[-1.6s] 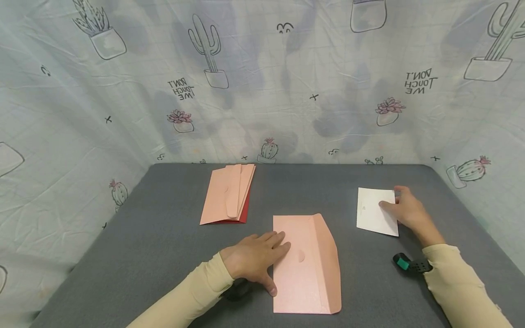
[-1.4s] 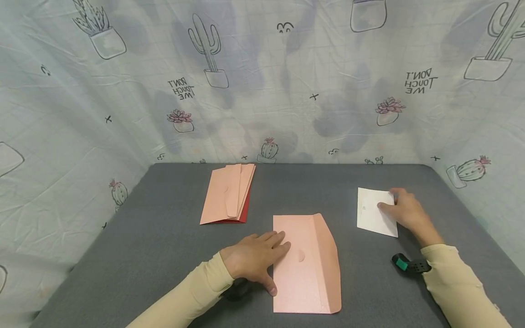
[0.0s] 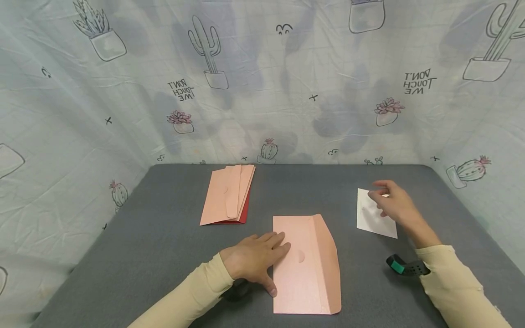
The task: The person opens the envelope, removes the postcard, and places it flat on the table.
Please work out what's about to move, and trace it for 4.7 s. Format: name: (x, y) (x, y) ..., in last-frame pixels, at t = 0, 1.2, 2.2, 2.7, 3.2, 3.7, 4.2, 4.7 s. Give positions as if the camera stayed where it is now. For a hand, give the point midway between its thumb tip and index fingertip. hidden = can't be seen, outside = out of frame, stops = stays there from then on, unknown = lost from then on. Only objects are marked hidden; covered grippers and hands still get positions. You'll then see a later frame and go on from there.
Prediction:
pink envelope: (305, 263) (305, 263) (308, 251) (305, 228) (302, 223) (295, 209) (285, 202) (279, 197)
left hand: (281, 274) (281, 274) (287, 242) (272, 207) (275, 216) (267, 204) (257, 194) (252, 191)
right hand: (372, 188) (323, 225) (322, 221) (329, 206) (333, 197) (325, 206) (322, 211) (321, 212)

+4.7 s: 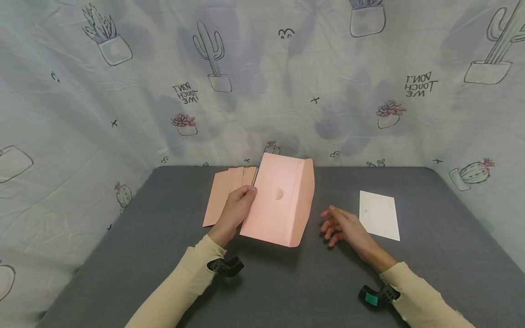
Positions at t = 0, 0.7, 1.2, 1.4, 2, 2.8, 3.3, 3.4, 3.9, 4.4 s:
pink envelope: (281, 199) (278, 197) (278, 197) (278, 198) (268, 197) (243, 193) (224, 184) (218, 182) (193, 181) (182, 186)
left hand: (254, 193) (252, 192) (252, 192) (252, 192) (242, 192) (217, 189) (197, 182) (191, 181) (167, 183) (156, 191)

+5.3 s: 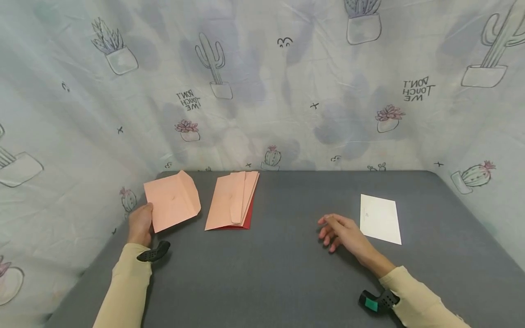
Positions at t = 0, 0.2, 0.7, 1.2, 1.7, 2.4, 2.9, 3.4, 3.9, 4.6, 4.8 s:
left hand: (143, 206) (145, 205) (142, 206) (139, 201) (192, 197) (211, 207) (213, 208) (214, 211) (213, 211) (210, 210) (207, 212)

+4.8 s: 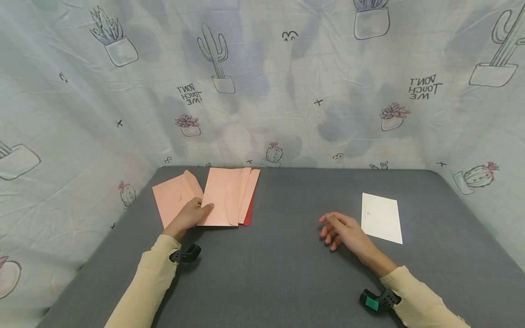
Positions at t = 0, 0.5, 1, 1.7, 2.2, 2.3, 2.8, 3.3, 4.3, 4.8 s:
pink envelope: (221, 197) (230, 200) (235, 199) (252, 205) (257, 208) (258, 209) (265, 217) (273, 225) (287, 237) (295, 240)
left hand: (208, 208) (210, 207) (216, 205) (230, 210) (235, 214) (236, 214) (244, 221) (251, 228) (261, 250) (269, 252)

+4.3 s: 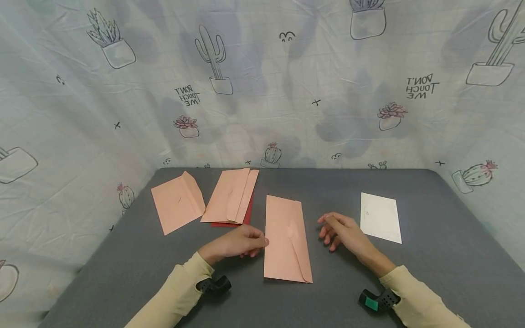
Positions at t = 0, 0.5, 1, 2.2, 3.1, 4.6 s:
pink envelope: (286, 238) (294, 241) stops
left hand: (260, 250) (268, 253) (285, 243) (289, 267) (288, 266) (283, 265)
right hand: (319, 221) (319, 221) (319, 222) (303, 238) (294, 257) (299, 261)

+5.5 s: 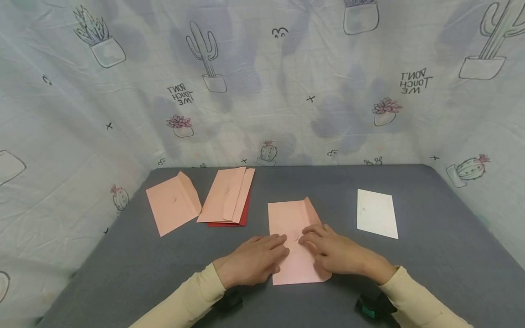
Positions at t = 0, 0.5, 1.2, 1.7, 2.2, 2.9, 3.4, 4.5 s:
right hand: (307, 252) (310, 239) (309, 242) (308, 246) (308, 248) (303, 251) (300, 251) (299, 240)

